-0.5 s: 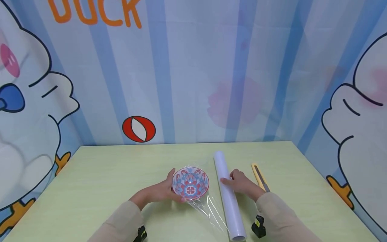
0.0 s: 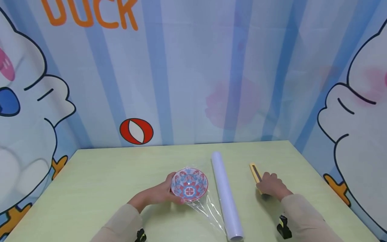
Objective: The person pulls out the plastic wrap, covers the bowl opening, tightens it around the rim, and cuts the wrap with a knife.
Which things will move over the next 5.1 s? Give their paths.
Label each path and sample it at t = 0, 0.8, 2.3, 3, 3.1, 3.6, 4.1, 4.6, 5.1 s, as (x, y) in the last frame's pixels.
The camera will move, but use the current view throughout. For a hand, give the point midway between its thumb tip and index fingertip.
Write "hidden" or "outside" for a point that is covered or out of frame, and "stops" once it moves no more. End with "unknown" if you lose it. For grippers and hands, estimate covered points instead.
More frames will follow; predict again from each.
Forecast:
yellow utility knife: (257, 178) (256, 176) (228, 173) (233, 172) (232, 174) (234, 172) (235, 176) (240, 179) (240, 185)

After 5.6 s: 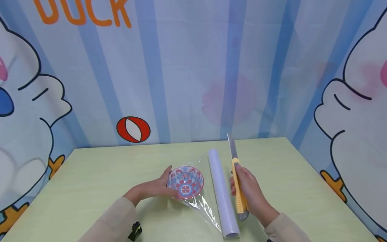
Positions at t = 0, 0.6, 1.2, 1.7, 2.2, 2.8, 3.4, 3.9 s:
yellow utility knife: (239, 186) (235, 183) (230, 186) (222, 178) (214, 177) (214, 180) (216, 183) (219, 188)
left hand: (177, 173) (192, 157) (198, 163) stops
right hand: (230, 164) (225, 163) (220, 169) (215, 166) (209, 166) (208, 166) (209, 172) (212, 178)

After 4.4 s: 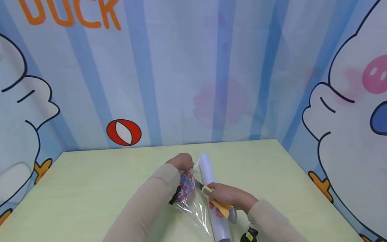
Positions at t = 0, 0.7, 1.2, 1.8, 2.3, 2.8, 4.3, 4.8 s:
yellow utility knife: hidden (236, 231) (235, 229) (234, 228) (224, 196) (217, 191) (216, 185) (222, 187)
blue and red patterned bowl: (183, 186) (183, 186) (183, 186) (183, 186) (177, 186) (175, 186) (173, 187) (172, 187)
clear plastic wrap sheet: hidden (195, 204) (194, 205) (192, 206) (189, 206) (188, 207) stops

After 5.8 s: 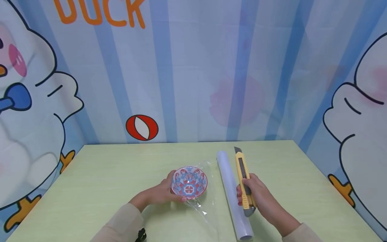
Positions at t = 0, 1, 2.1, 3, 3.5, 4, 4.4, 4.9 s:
yellow utility knife: (245, 183) (261, 175) (258, 179) (258, 181) stops
right hand: (238, 174) (253, 169) (253, 180) (249, 173) (229, 160) (209, 156) (204, 159) (201, 165)

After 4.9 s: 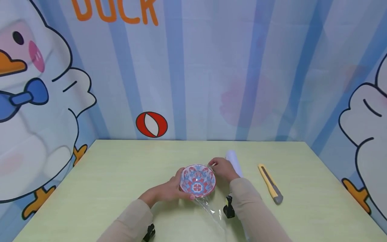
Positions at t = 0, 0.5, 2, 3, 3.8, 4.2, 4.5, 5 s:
right hand: (209, 164) (209, 169) (213, 183) (217, 198) (213, 198) (215, 194) (215, 191) (215, 179)

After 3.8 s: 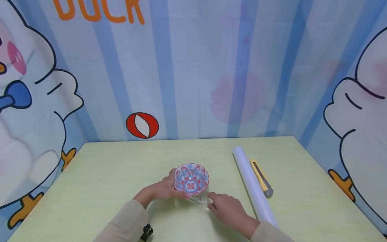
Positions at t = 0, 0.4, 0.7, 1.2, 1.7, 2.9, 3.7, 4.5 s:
clear plastic wrap sheet: (202, 198) (200, 196) (200, 195) (198, 195) (198, 195) (197, 193) (198, 190) (198, 189)
right hand: (206, 195) (207, 191) (208, 189) (208, 177) (208, 175) (202, 182) (206, 177) (207, 180)

